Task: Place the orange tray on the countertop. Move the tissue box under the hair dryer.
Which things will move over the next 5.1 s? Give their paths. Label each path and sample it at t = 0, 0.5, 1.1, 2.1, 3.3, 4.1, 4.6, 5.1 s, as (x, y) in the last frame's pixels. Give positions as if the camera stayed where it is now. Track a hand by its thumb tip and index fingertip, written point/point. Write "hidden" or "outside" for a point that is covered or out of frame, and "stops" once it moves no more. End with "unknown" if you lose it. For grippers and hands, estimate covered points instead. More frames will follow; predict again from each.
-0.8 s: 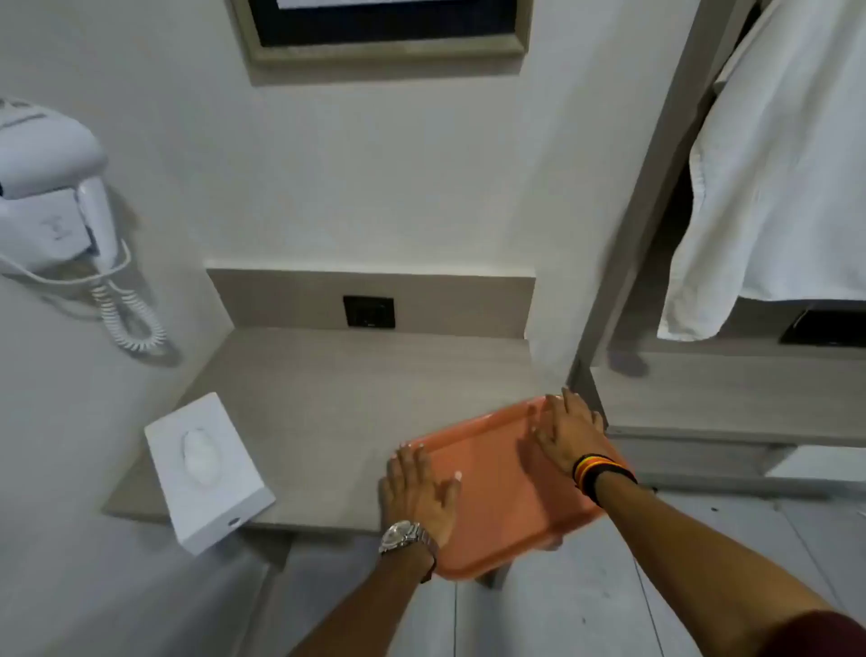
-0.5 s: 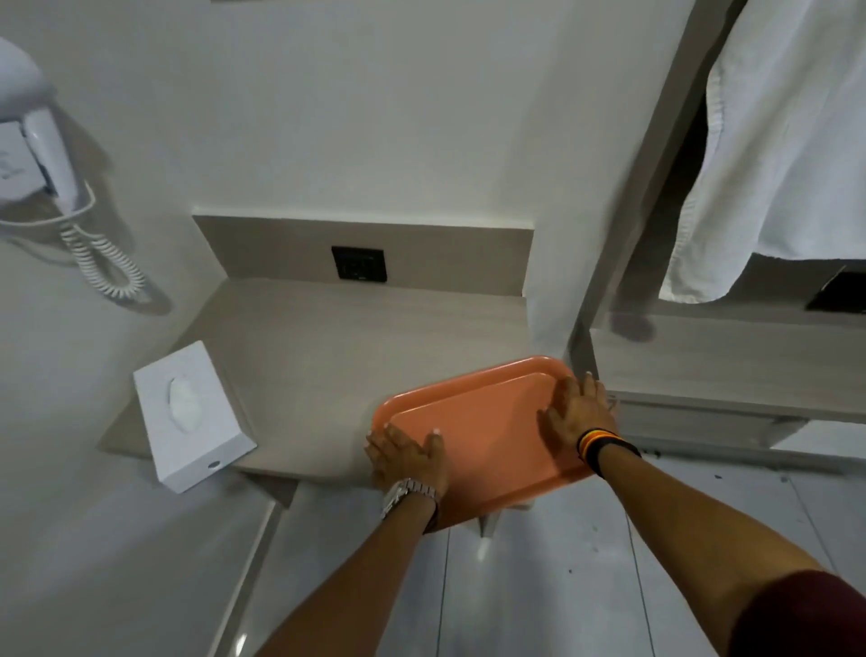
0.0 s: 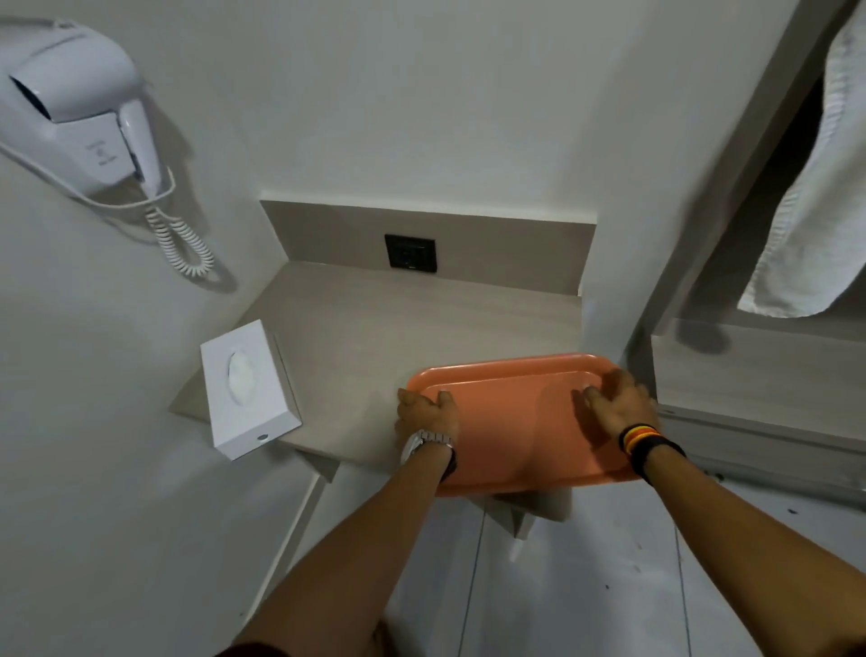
orange plastic tray: (521, 424) (452, 345) (429, 324) (434, 313) stops
white tissue box: (246, 386) (246, 386) (246, 386) (246, 386) (247, 381) (264, 300) (267, 284) (256, 283)
left hand: (441, 393)/(397, 393) (386, 306)/(354, 302) (378, 298)/(358, 287) (395, 372)/(387, 336) (212, 377)/(214, 384) (241, 285)/(247, 297) (255, 280)/(259, 285) (282, 348)/(270, 320)
right hand: (581, 388)/(613, 376) (514, 321)/(541, 320) (478, 313)/(504, 311) (419, 381)/(440, 348) (239, 380)/(257, 363) (257, 299)/(290, 295) (262, 286)/(281, 282) (283, 378)/(297, 349)

